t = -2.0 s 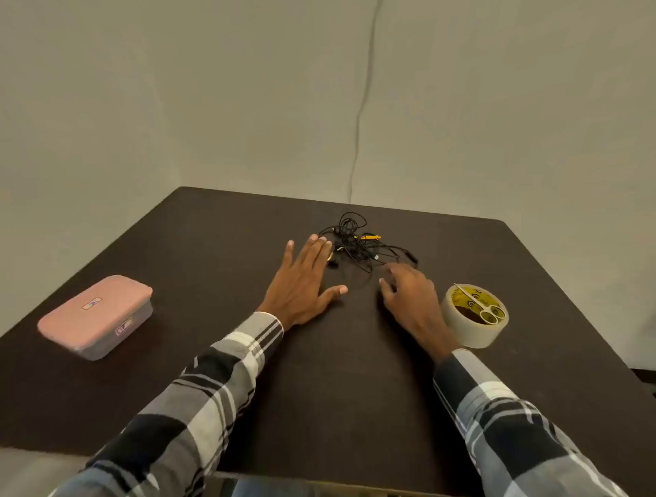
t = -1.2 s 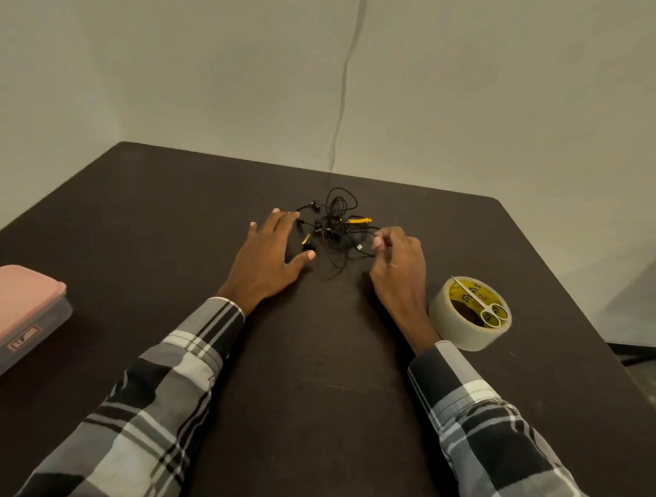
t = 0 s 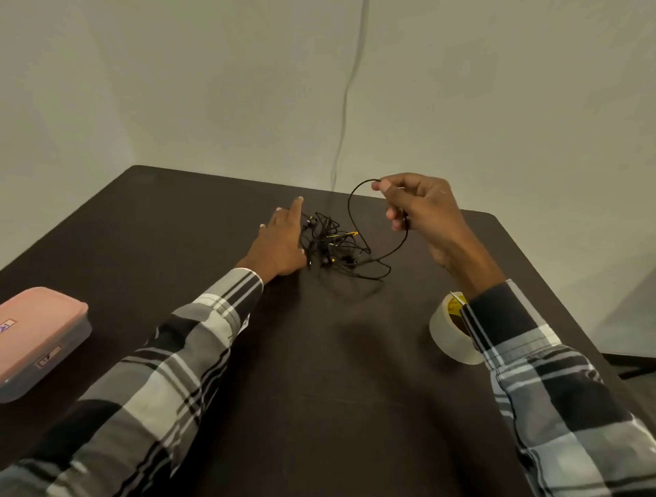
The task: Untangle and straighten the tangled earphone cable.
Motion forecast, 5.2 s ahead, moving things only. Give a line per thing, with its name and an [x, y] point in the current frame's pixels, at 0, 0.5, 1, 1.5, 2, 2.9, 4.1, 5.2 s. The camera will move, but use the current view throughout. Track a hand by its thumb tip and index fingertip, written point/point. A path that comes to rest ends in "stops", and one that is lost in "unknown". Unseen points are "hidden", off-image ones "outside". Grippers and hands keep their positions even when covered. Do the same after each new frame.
black earphones with gold earbuds: [353, 220] [360, 157] [352, 182] [350, 162] [350, 161] [325, 105] [356, 132] [338, 236]
black earphones with yellow tie: [332, 244] [332, 251] [327, 261] [328, 269] [330, 272] [342, 287] [347, 280] [345, 279]
left hand: [303, 253]/[299, 197] [327, 143]/[342, 150] [287, 195]/[265, 216] [258, 171]/[269, 239] [266, 172]/[280, 245] [209, 11]/[241, 34] [343, 106]/[328, 56] [334, 226]/[344, 216]
right hand: [383, 181]/[373, 185] [385, 201]/[383, 210] [429, 162]/[431, 185] [450, 131]/[426, 179] [443, 143]/[420, 189] [385, 185]/[388, 191] [362, 177]/[362, 179] [339, 216]/[344, 230]

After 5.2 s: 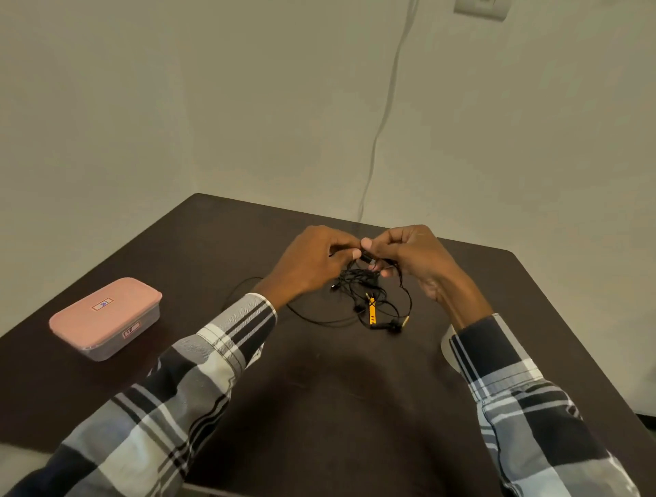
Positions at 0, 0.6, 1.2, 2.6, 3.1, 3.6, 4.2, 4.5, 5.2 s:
black earphones with gold earbuds: [361, 258] [342, 250] [362, 203] [365, 201] [375, 171] [380, 154] [383, 161] [393, 141] [381, 211]
left hand: [358, 250]/[367, 243] [335, 249]/[339, 244] [344, 207]/[341, 214] [320, 151]/[313, 166] [392, 155]/[381, 173] [324, 145]/[316, 164] [390, 147]/[380, 163] [336, 146]/[327, 166] [371, 169]/[358, 182]
right hand: [363, 242]/[366, 254] [367, 274]/[369, 272] [419, 193]/[413, 190] [451, 199]/[444, 196] [380, 175]/[375, 169] [509, 152]/[488, 157] [381, 166]/[378, 161] [455, 132]/[443, 137] [375, 241]/[373, 170]

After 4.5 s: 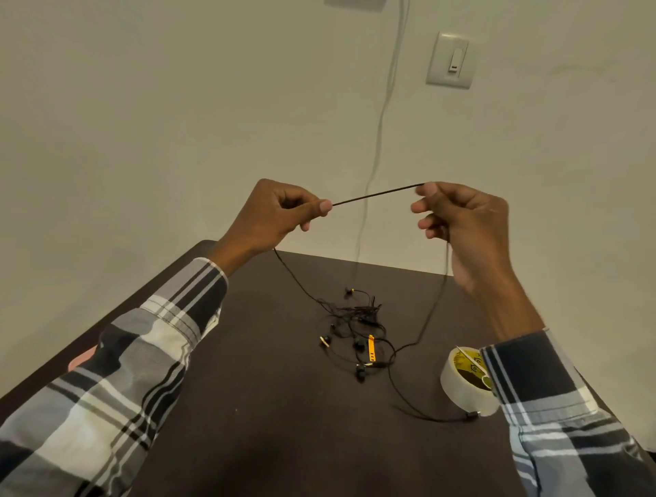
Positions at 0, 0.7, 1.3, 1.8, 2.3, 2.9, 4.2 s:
black earphones with gold earbuds: [377, 194] [371, 252] [397, 201] [374, 255] [363, 234] [390, 223] [370, 241]
left hand: [329, 200]/[323, 215] [360, 217]/[350, 227] [349, 210]/[340, 223] [338, 216]/[331, 231] [347, 242]/[347, 253] [335, 259]/[334, 275] [333, 264]/[337, 267]
right hand: [428, 186]/[419, 190] [366, 278]/[362, 217] [420, 195]/[416, 195] [394, 245]/[395, 234] [375, 233]/[372, 233] [418, 244]/[412, 223] [384, 241]/[373, 237]

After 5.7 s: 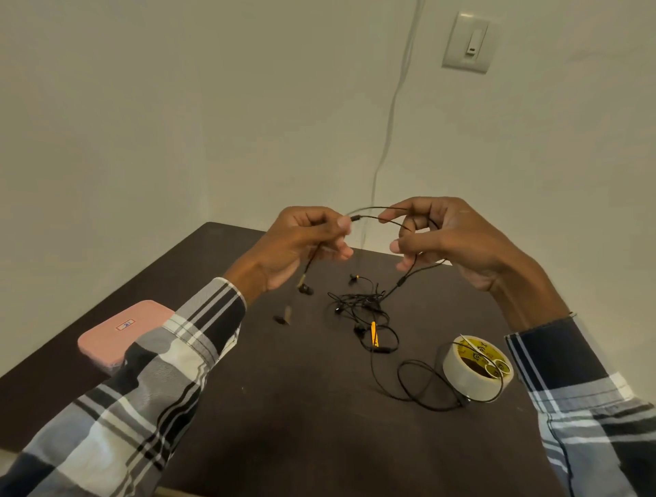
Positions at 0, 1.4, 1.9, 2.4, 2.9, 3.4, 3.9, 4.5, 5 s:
black earphones with gold earbuds: [402, 279] [385, 165] [356, 231] [315, 269] [340, 254] [346, 266] [334, 264] [320, 275] [335, 274]
left hand: [347, 226]/[348, 235] [350, 303]/[354, 320] [329, 225]/[338, 248] [295, 171]/[302, 195] [346, 246]/[350, 266] [351, 262]/[364, 276] [337, 231]/[355, 228] [329, 237]/[344, 237] [345, 253]/[354, 261]
right hand: [394, 250]/[381, 223] [408, 145]/[402, 140] [379, 229]/[374, 232] [347, 319]/[339, 321] [365, 232]/[352, 238] [363, 215]/[357, 221] [349, 258]/[341, 274] [346, 295]/[342, 309] [365, 233]/[367, 243]

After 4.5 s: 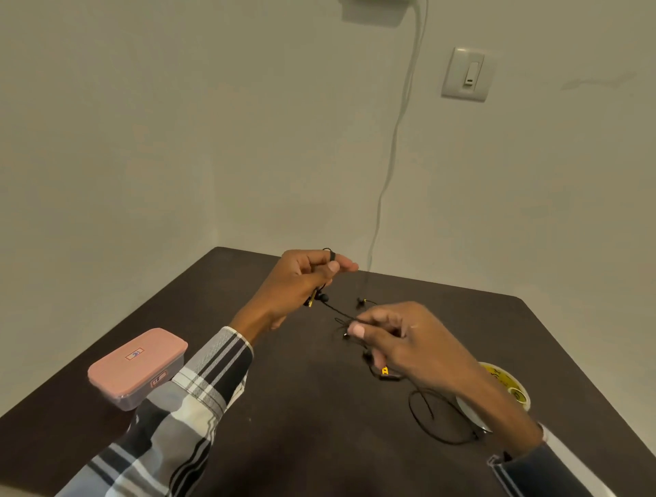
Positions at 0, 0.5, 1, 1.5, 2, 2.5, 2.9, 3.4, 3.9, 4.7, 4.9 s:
black earphones with gold earbuds: [328, 303] [343, 303] [364, 265] [341, 279] [329, 276] [342, 285] [359, 247] [372, 238] [389, 253] [308, 287] [341, 294]
left hand: [336, 265]/[351, 265] [352, 281]/[362, 289] [323, 238]/[343, 235] [350, 251]/[368, 255] [319, 228]/[338, 226] [352, 235]/[372, 241] [336, 216]/[347, 232] [316, 240]/[341, 252] [318, 322]/[356, 307] [308, 233]/[320, 216] [329, 277]/[352, 270]
right hand: [355, 324]/[350, 338] [373, 263]/[374, 273] [376, 325]/[373, 316] [367, 243]/[353, 243] [398, 303]/[391, 305] [355, 281]/[363, 230] [358, 259]/[342, 272] [401, 250]/[385, 243] [429, 222]/[425, 216] [339, 332]/[334, 347] [377, 286]/[366, 291]

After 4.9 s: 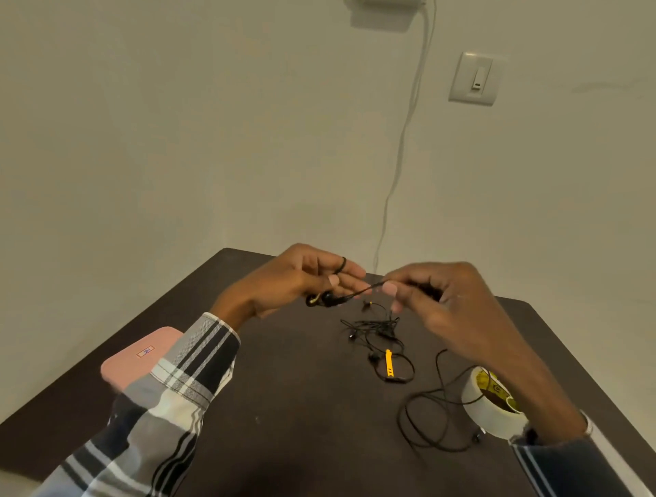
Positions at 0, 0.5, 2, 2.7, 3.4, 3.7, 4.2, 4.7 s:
black earphones with gold earbuds: [348, 295] [355, 310] [348, 308] [329, 280] [362, 330] [345, 274] [327, 291] [361, 307]
left hand: [336, 279]/[359, 271] [367, 289]/[386, 310] [355, 292]/[366, 315] [337, 256]/[349, 271] [376, 310]/[374, 335] [356, 246]/[359, 263] [335, 268]/[347, 283] [363, 293]/[374, 314]
right hand: [384, 287]/[373, 292] [376, 258]/[375, 264] [386, 243]/[382, 256] [350, 331]/[338, 341] [400, 240]/[403, 250] [367, 279]/[359, 286] [369, 338]/[361, 350] [421, 222]/[414, 232]

